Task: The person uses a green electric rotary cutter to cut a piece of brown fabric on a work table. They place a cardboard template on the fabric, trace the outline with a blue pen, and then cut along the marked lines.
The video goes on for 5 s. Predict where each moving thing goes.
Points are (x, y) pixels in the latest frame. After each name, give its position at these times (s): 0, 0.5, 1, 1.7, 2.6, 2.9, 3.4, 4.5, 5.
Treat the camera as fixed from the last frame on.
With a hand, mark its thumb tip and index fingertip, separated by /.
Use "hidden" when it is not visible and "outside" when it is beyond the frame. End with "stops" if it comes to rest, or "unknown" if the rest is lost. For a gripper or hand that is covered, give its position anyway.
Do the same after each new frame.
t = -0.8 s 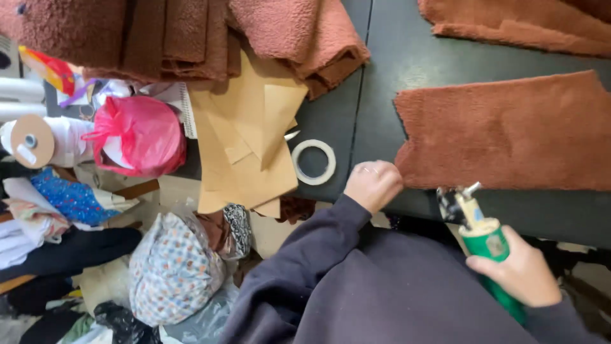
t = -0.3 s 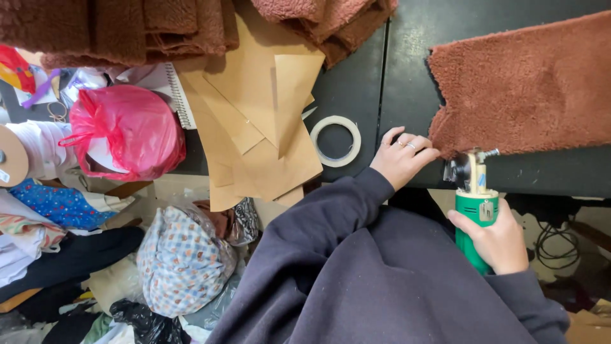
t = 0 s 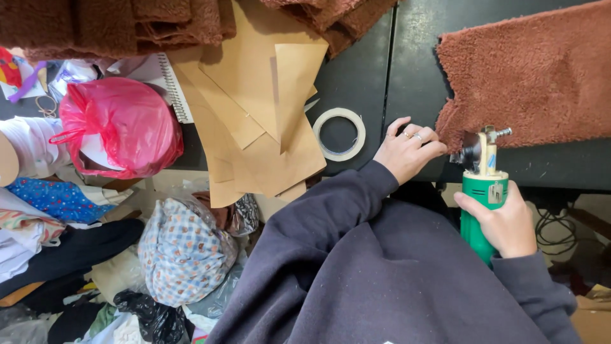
green electric rotary cutter: (483, 194) (484, 193) (487, 179) (486, 173) (489, 157) (490, 144) (493, 119) (496, 87) hidden
short ragged brown fleece offcut: hidden hidden hidden hidden (453, 108) (453, 108) (452, 106) (452, 108) (346, 191)
left hand: (432, 153)/(442, 151) (429, 153)/(441, 154) (428, 154)/(441, 156) (434, 152)/(437, 149) (431, 156)/(437, 151) (431, 156)/(438, 149) (429, 156)/(436, 152) (428, 164)/(431, 161) (312, 198)/(314, 195)
right hand: (460, 198)/(486, 192) (461, 198)/(487, 192) (462, 180)/(491, 174) (462, 174)/(489, 165) (464, 159)/(490, 149) (464, 146)/(490, 134) (466, 126)/(488, 116) (473, 95)/(491, 86) unknown

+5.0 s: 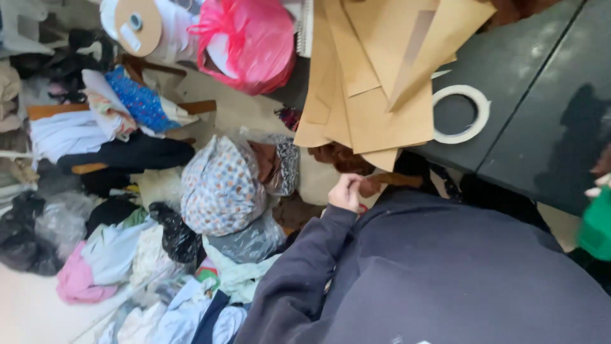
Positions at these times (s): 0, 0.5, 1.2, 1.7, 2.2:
left hand: (356, 178)/(359, 175) (396, 190)/(387, 190) (511, 82)/(527, 16) outside outside

